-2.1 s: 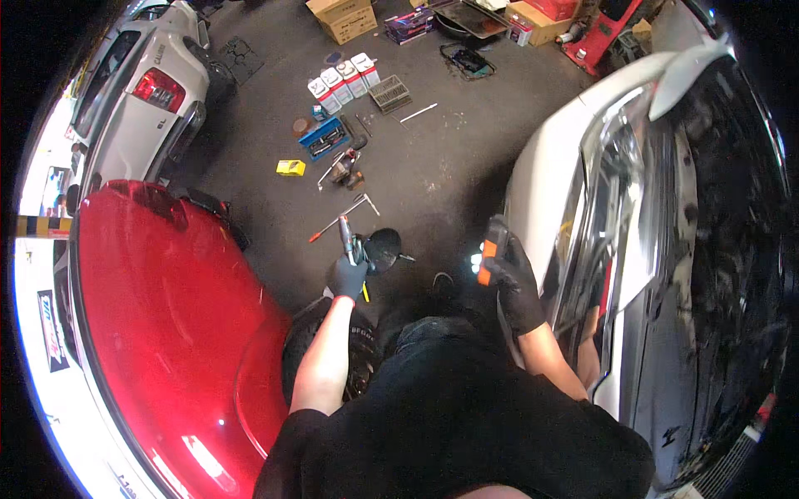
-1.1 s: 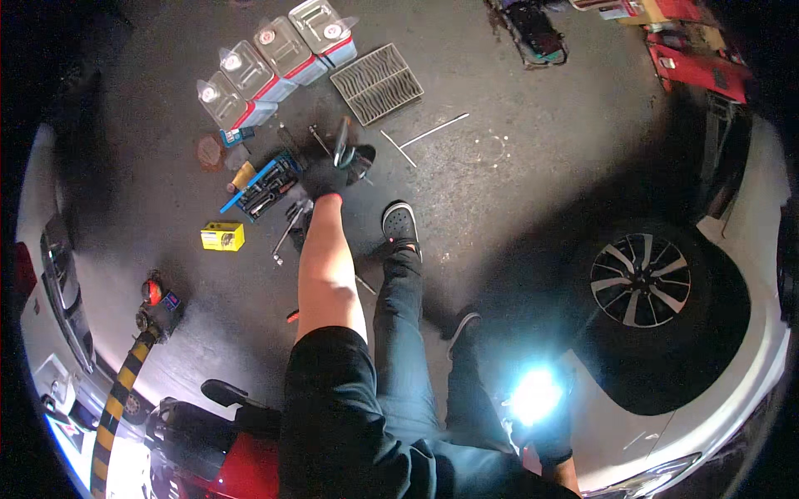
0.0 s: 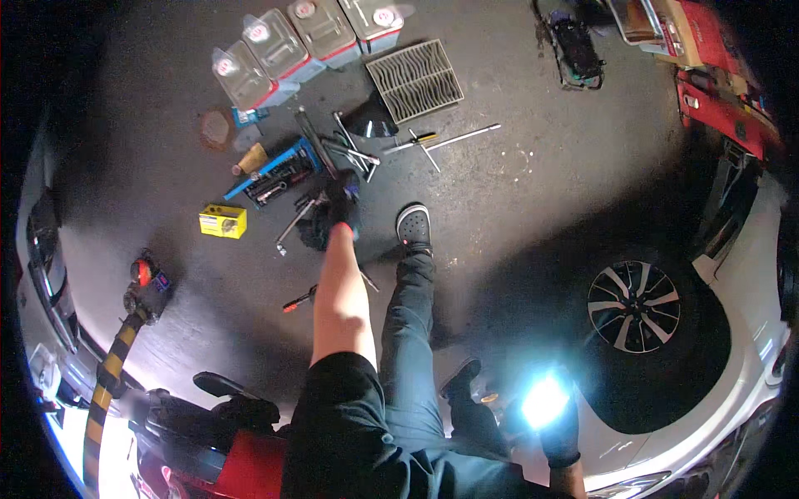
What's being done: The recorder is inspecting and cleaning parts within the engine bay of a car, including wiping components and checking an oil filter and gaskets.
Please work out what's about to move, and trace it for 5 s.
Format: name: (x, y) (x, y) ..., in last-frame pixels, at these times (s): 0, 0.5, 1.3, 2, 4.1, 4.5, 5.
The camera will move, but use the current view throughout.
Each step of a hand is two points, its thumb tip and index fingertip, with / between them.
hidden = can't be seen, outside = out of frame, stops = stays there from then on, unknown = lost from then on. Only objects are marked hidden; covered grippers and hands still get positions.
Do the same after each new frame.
black and orange work light: (547, 399) (539, 459) outside outside hidden hidden hidden
purple-grey rag: (351, 188) (296, 336) (353, 404) hidden hidden hidden hidden
left hand: (357, 196)/(349, 194) (335, 334)/(325, 317) (370, 414)/(360, 385) (359, 385)/(349, 361) unknown
right hand: (534, 412)/(542, 389) (534, 482)/(565, 446) outside outside/(570, 493) unknown

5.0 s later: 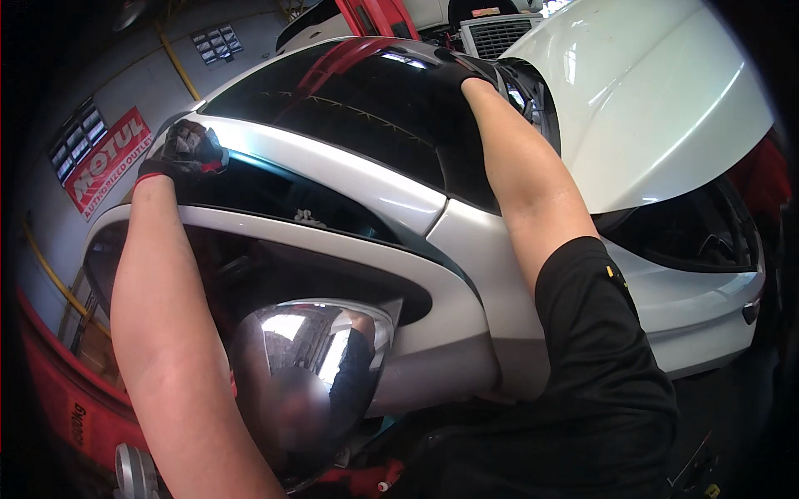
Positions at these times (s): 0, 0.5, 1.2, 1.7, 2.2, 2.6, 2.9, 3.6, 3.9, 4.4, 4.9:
black and orange work light: (194, 145) (202, 153) (188, 64) (664, 110) (688, 422) (752, 401) (764, 369) (770, 271) (754, 227) (716, 182) (681, 148)
purple-grey rag: hidden hidden hidden hidden (666, 454) (738, 419) (755, 382) (770, 285) (760, 243) (725, 193) (692, 155)
left hand: (206, 150)/(203, 139) (213, 156)/(205, 151) (343, 17)/outside (678, 257)/(648, 157) (685, 429)/(683, 420) (749, 403)/(748, 401) (764, 373)/(760, 371) (771, 272)/(768, 274) (757, 231)/(754, 232) (719, 183)/(717, 187) (685, 149)/(683, 152)
right hand: (424, 68)/(438, 55) (409, 63)/(420, 51) (480, 27)/(476, 20) (592, 467)/(598, 450) outside (698, 467)/(697, 466) (742, 424)/(743, 421) unknown

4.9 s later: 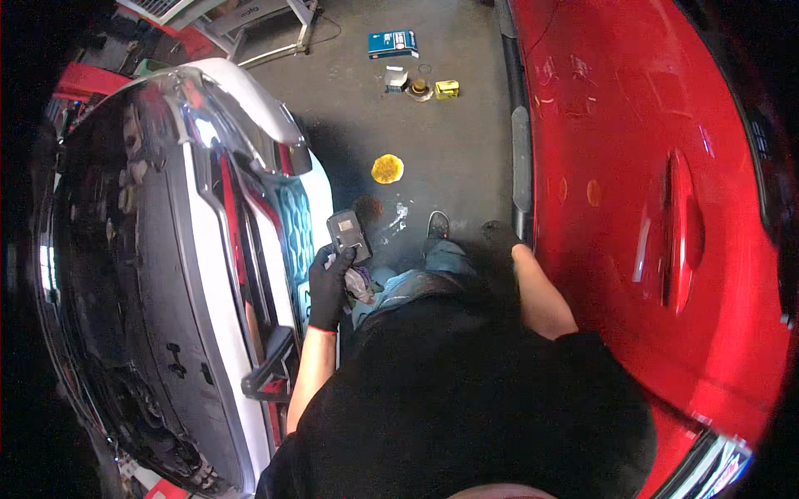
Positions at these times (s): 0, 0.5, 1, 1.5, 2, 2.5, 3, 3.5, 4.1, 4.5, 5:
black and orange work light: (348, 236) (360, 163) (349, 95) (383, 73) (401, 96) (412, 99) (405, 92) (402, 85) (393, 90) (401, 87) (404, 88)
purple-grey rag: (360, 283) (369, 204) (352, 119) (379, 83) (407, 106) (415, 106) (408, 97) (403, 90) (394, 93) (402, 91) (403, 90)
small yellow carton: (447, 89) (447, 89) (447, 89) (447, 89) (447, 89) (433, 87) (400, 64) stops
small blue and white carton: (396, 79) (396, 79) (396, 79) (396, 79) (396, 79) (396, 79) (386, 73) (380, 55) stops
black rubber O-ring gasket: (426, 67) (426, 67) (426, 67) (426, 67) (426, 67) (426, 67) (426, 67) (421, 77) (417, 88) (425, 90) (431, 101)
left hand: (348, 255)/(346, 250) (355, 176)/(356, 175) (349, 100)/(349, 102) (384, 75)/(387, 72) (399, 99)/(398, 100) (415, 100)/(413, 101) (407, 91)/(406, 93) (408, 84)/(409, 84) (396, 90)/(395, 91) (402, 87)/(402, 89) (404, 89)/(403, 89)
right hand: (479, 237)/(477, 230) (510, 212)/(510, 211) (483, 155)/(481, 158) (435, 99)/(433, 102) (450, 109)/(452, 105) (439, 88)/(442, 86) (389, 78)/(393, 73) (413, 71)/(420, 66) (416, 103)/(419, 101) (429, 100)/(429, 100) (430, 107)/(433, 108)

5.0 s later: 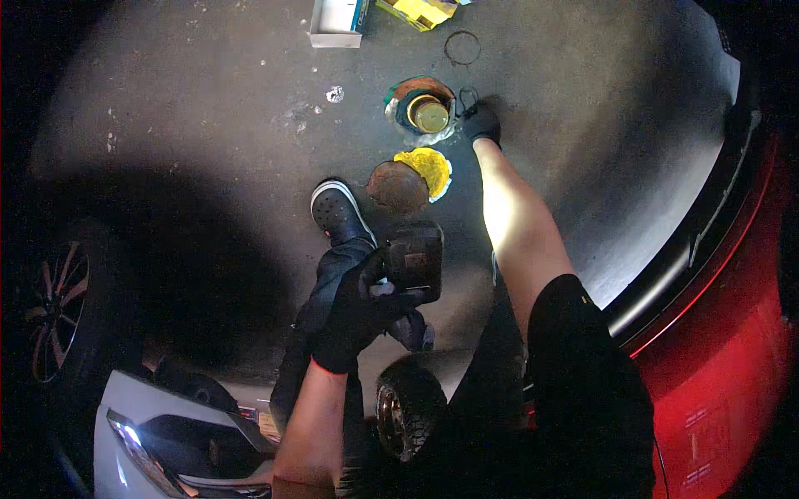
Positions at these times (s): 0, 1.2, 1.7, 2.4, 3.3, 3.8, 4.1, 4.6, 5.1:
black and orange work light: (413, 261) (452, 259) (433, 262) (290, 412) (431, 451) (402, 460) (384, 469) (378, 460) (357, 438)
purple-grey rag: (411, 331) (443, 325) (428, 327) hidden (455, 452) (421, 463) (398, 472) (366, 467) (343, 462)
round oil filter: (428, 115) (428, 115) (438, 117) (537, 453) outside outside (335, 494) (320, 485) (301, 471)
left hand: (414, 298)/(409, 251) (446, 296)/(439, 255) (436, 292)/(431, 257) (305, 427)/(293, 407) (434, 456)/(433, 448) (406, 465)/(407, 457) (387, 472)/(389, 467) (375, 462)/(379, 457) (358, 440)/(362, 437)
right hand: (459, 109)/(466, 108) (452, 98)/(462, 95) (427, 126)/(452, 94) (545, 399)/(586, 374) outside (345, 496)/(332, 495) (336, 489)/(326, 489) (320, 482)/(313, 482) (302, 469)/(297, 469)

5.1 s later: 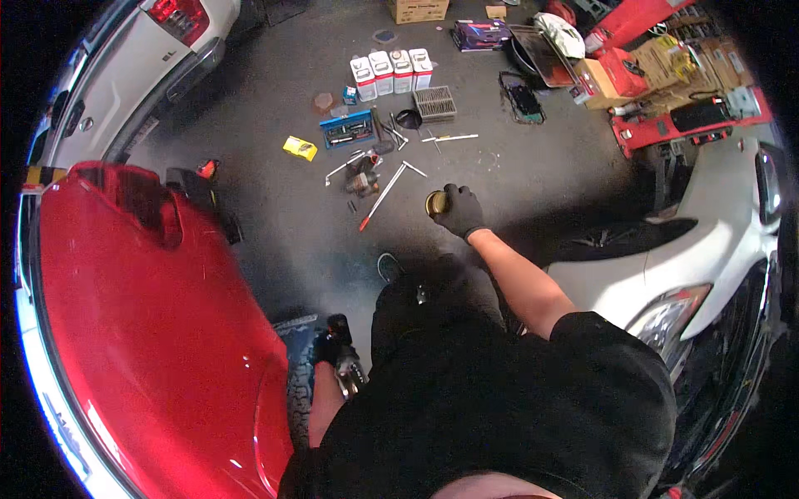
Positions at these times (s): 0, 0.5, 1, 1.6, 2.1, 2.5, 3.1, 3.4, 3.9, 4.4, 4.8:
black and orange work light: (338, 331) (368, 266) (451, 227) (461, 217) (450, 278) (428, 414) (459, 474) (473, 494) outside outside outside
purple-grey rag: (384, 376) (383, 286) hidden hidden hidden (445, 391) (457, 460) (468, 486) outside outside outside
round oil filter: (438, 203) (408, 103) (394, 106) (400, 103) (400, 103) hidden hidden hidden hidden hidden hidden
left hand: (337, 335)/(332, 336) (367, 274)/(363, 272) (443, 230)/(441, 237) (459, 218)/(460, 221) (457, 279)/(450, 283) (430, 406)/(424, 405) (457, 474)/(455, 470) (471, 494)/(467, 491) outside outside outside
right hand: (436, 215)/(447, 190) (408, 111)/(413, 95) (391, 108)/(396, 100) (407, 127)/(413, 119) (413, 141)/(409, 134) (353, 249)/(349, 244) (366, 433)/(361, 431) (408, 493)/(403, 492) outside outside outside

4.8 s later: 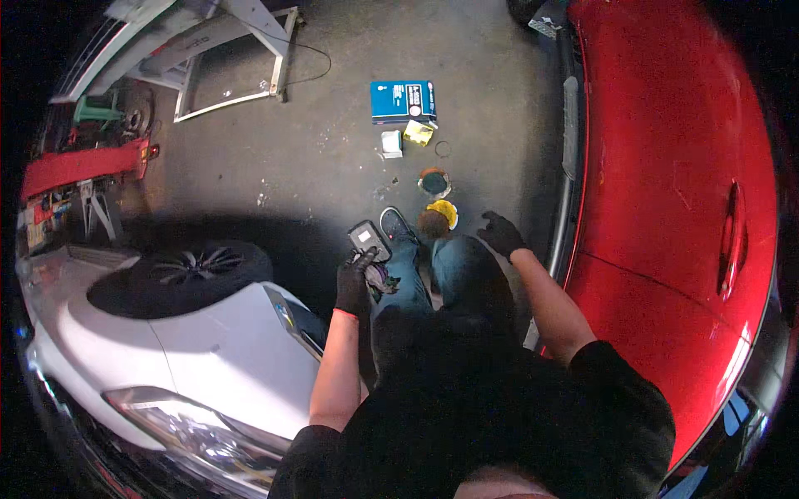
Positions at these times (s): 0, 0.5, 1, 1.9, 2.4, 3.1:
black and orange work light: (368, 242) (382, 161) (402, 154) (378, 179) (376, 191) (388, 59)
purple-grey rag: (380, 278) (384, 185) (404, 171) (386, 192) (385, 207) (393, 77)
small yellow carton: (418, 132) (418, 132) (407, 139) (400, 98) (401, 93) (503, 67)
small blue and white carton: (392, 143) (392, 143) (392, 143) (383, 157) (387, 169) (398, 45)
blue air filter box: (403, 101) (403, 101) (403, 101) (389, 103) (394, 103) (545, 59)
left hand: (373, 253)/(376, 249) (383, 166)/(381, 168) (405, 155)/(399, 161) (382, 181)/(376, 186) (380, 194)/(373, 196) (388, 60)/(383, 61)
right hand: (478, 235)/(484, 218) (434, 149)/(446, 134) (416, 157)/(417, 137) (407, 82)/(413, 76) (418, 80)/(423, 79) (517, 67)/(517, 67)

